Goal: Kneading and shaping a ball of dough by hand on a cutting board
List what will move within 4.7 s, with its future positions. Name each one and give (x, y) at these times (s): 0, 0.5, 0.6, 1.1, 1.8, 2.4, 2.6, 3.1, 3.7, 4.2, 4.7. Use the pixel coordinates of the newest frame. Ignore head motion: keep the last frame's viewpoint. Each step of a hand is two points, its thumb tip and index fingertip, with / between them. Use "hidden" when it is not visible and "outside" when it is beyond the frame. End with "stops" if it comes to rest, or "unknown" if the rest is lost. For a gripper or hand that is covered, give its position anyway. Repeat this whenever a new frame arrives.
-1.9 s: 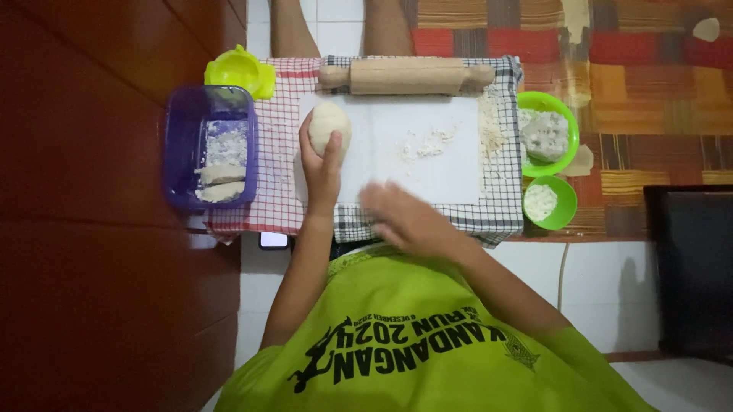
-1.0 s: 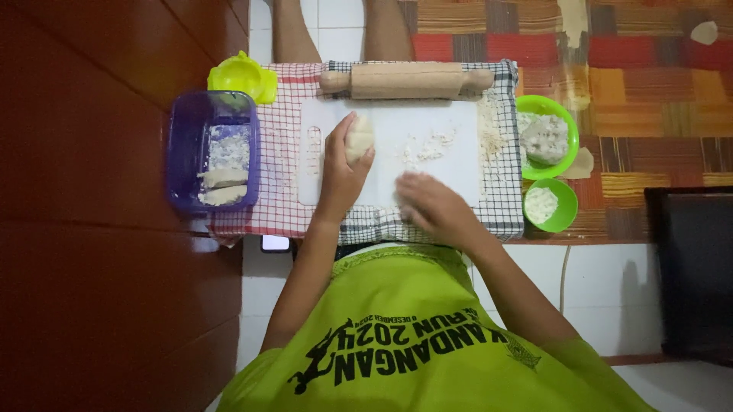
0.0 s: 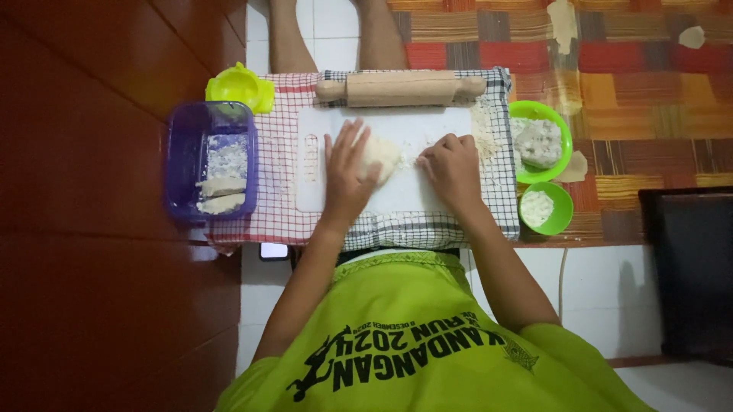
left hand: (386, 165)/(373, 129) (356, 153)/(363, 136) (362, 154)/(367, 139) (374, 159)/(374, 156) (388, 194)/(375, 156) (405, 151)/(385, 117) (416, 152)/(402, 129) (414, 153)/(407, 128) (374, 136)/(367, 130) (353, 138)/(365, 142) (318, 137)/(348, 136)
right hand: (422, 157)/(423, 157) (377, 143)/(377, 146) (377, 148)/(375, 150) (391, 159)/(373, 150) (402, 121)/(403, 125) (416, 115)/(415, 120) (433, 109)/(427, 117) (439, 107)/(435, 115) (377, 149)/(374, 135) (368, 178)/(367, 154) (377, 192)/(370, 161)

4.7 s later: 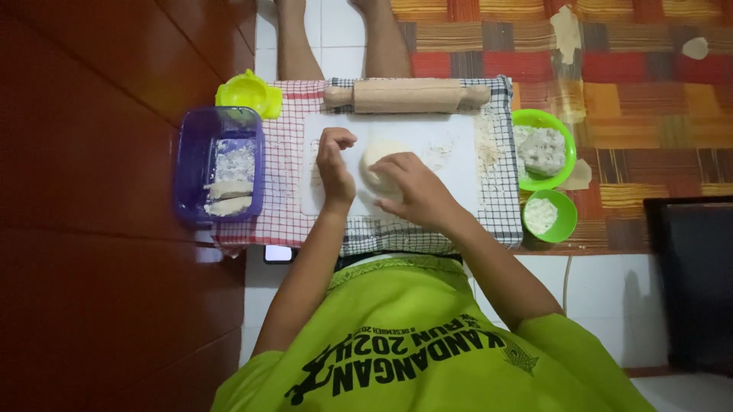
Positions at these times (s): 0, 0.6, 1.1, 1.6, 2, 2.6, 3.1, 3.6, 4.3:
left hand: (323, 143)/(353, 142) (352, 149)/(369, 146) (385, 156)/(389, 138) (377, 151)/(390, 137) (352, 153)/(369, 137) (367, 154)/(381, 135) (397, 158)/(390, 133) (387, 147)/(374, 162) (383, 145)/(374, 161)
right hand: (381, 197)/(374, 167) (364, 192)/(370, 151) (388, 153)/(387, 142) (386, 148)/(375, 142) (380, 178)/(383, 160) (392, 158)/(386, 146) (408, 111)/(409, 115) (425, 100)/(425, 119) (429, 100)/(432, 104)

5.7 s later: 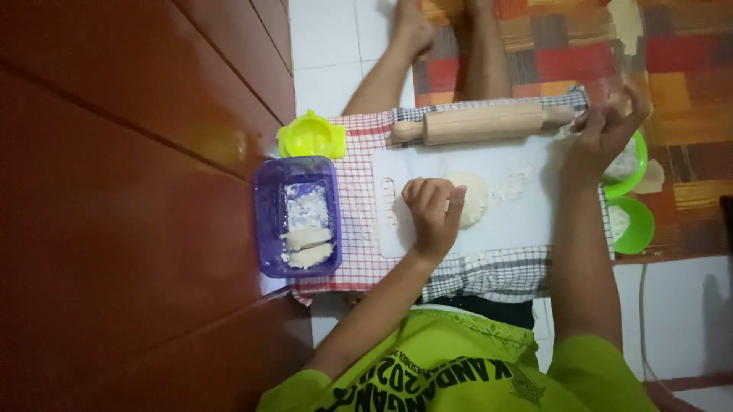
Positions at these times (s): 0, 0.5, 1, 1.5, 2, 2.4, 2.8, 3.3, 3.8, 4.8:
ball of pale dough: (464, 199) (493, 214) (516, 237) (517, 242) (501, 225) (499, 223) (500, 216) (507, 219) (504, 223) (506, 234)
left hand: (464, 188)/(457, 194) (486, 199)/(478, 206) (492, 211)/(488, 218) (483, 218)/(488, 224) (486, 219)/(497, 204) (485, 227)/(498, 202) (481, 224)/(499, 204) (490, 224)/(497, 205) (492, 227)/(496, 210) (522, 236)/(505, 185)
right hand: (595, 110)/(622, 87) (621, 131)/(667, 107) (576, 185)/(583, 178) (501, 216)/(497, 225) (480, 235)/(490, 197) (486, 231)/(491, 195) (488, 230)/(492, 192) (499, 227)/(514, 187) (510, 216)/(507, 203) (512, 174)/(495, 148)

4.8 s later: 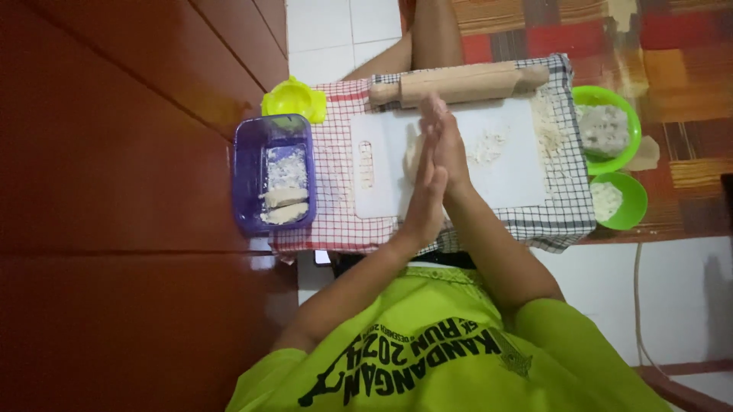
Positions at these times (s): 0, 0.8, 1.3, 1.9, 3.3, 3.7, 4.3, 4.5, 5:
left hand: (446, 163)/(432, 121) (451, 162)/(450, 119) (448, 170)/(448, 125) (445, 189)/(449, 127) (414, 101)/(404, 121) (388, 103)/(393, 125) (373, 98)/(390, 124) stops
right hand: (444, 113)/(430, 94) (446, 133)/(441, 105) (442, 128)/(444, 94) (456, 111)/(443, 73) (443, 182)/(452, 159) (446, 182)/(454, 163) (462, 151)/(465, 150) (443, 136)/(448, 143) (433, 138)/(438, 140)

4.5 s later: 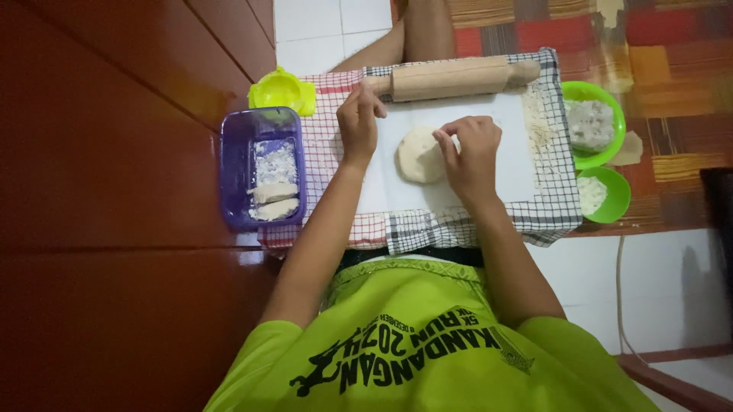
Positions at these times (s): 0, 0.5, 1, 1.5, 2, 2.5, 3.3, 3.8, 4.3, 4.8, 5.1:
right hand: (434, 127)/(439, 135) (424, 129)/(429, 131) (423, 131)/(426, 135) (419, 137)/(420, 138) (416, 141)/(414, 139) (419, 142)/(417, 139) (423, 139)/(420, 133) (420, 141)/(423, 142) (425, 136)/(424, 139) stops

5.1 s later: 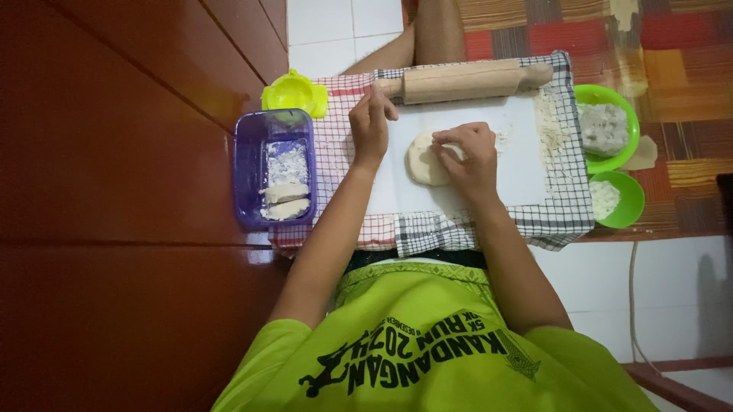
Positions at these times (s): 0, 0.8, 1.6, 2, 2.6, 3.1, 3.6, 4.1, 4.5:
left hand: (372, 90)/(395, 119) (372, 88)/(394, 120) (372, 89)/(394, 119) (372, 89)/(395, 119) (374, 89)/(394, 119) (371, 90)/(393, 119) (351, 78)/(384, 98) (348, 79)/(376, 51) (306, 44)/(312, 10)
right hand: (434, 142)/(432, 137) (431, 144)/(428, 126) (427, 154)/(427, 144) (419, 174)/(426, 148) (429, 171)/(434, 146) (413, 166)/(412, 151) (411, 155)/(432, 122) (372, 100)/(366, 87) (367, 119)/(354, 109)

